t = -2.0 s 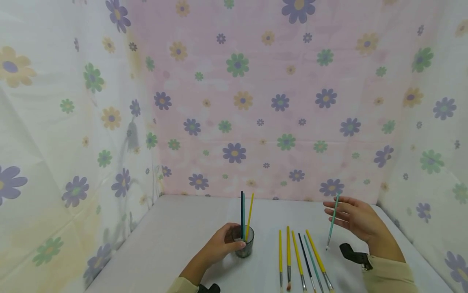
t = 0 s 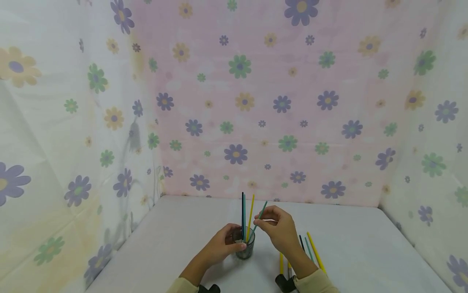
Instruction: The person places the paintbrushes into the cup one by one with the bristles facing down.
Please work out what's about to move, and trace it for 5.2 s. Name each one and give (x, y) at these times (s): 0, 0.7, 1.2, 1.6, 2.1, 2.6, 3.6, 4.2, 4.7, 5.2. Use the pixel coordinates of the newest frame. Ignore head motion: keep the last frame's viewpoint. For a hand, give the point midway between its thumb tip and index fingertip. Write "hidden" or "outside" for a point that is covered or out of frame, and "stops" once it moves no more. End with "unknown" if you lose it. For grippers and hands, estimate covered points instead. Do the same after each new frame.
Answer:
right hand: (252, 217) (254, 218) (253, 219) (252, 221) (256, 223) (272, 226) (298, 234) (307, 244) (313, 248) (315, 251)

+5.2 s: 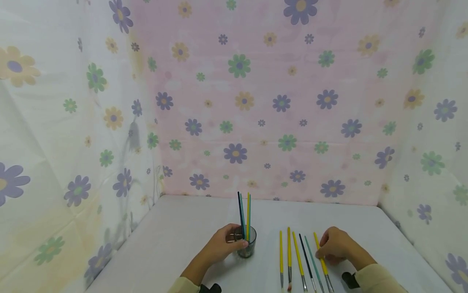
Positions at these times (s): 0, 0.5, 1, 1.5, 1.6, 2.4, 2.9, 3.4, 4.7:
thick yellow paintbrush: (324, 263) (329, 263) (331, 259) (326, 247) (324, 242) (313, 219) (306, 206) (293, 207) (266, 220)
right hand: (315, 250) (318, 249) (318, 241) (316, 227) (316, 222) (308, 203) (302, 197) (292, 198) (264, 211)

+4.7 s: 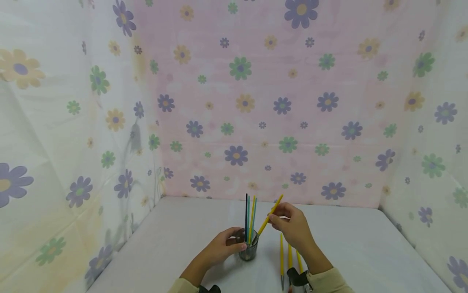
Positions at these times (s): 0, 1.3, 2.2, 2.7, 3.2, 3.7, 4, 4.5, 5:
thick yellow paintbrush: (266, 221) (253, 221) stops
thin teal paintbrush: (315, 267) (315, 267) (315, 267) (315, 267) (315, 267) (315, 267) (315, 267) (320, 266) (315, 255)
right hand: (265, 213) (261, 220) (270, 225) (281, 229) (294, 235) (303, 243) (304, 247) (308, 245) (308, 231)

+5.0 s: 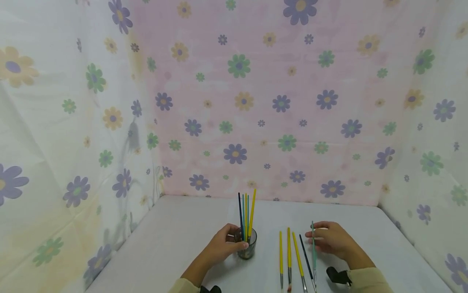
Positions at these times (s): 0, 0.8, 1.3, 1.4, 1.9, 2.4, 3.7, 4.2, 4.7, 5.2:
thin teal paintbrush: (314, 253) (306, 219) (296, 208) (295, 208) (280, 211) (265, 221) (261, 228) (261, 228) (261, 227) (250, 222)
right hand: (307, 229) (304, 199) (300, 193) (298, 193) (283, 196) (267, 206) (258, 215) (258, 216) (260, 216) (263, 215)

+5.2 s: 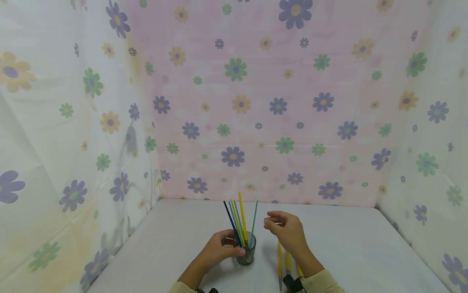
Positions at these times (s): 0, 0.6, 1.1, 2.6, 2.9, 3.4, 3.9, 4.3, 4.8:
black paintbrush: (304, 263) (304, 263) (304, 263) (307, 266) (310, 266) (317, 263) (315, 254) (311, 241) (300, 216)
right hand: (261, 217) (268, 214) (275, 218) (298, 248) (301, 246) (305, 241) (307, 231) (305, 217) (298, 197)

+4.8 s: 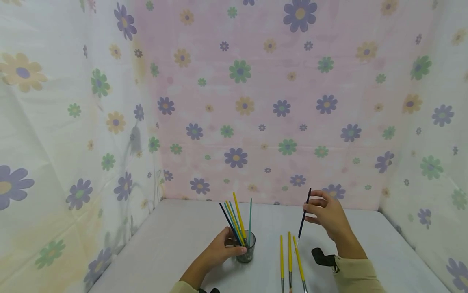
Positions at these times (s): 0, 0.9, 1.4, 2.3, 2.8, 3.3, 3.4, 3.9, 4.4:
black paintbrush: (303, 217) (282, 208) (267, 217) (257, 229) stops
right hand: (301, 199) (285, 196) (269, 204) (256, 215) (255, 218) (256, 218) (256, 218) (257, 219) (267, 229)

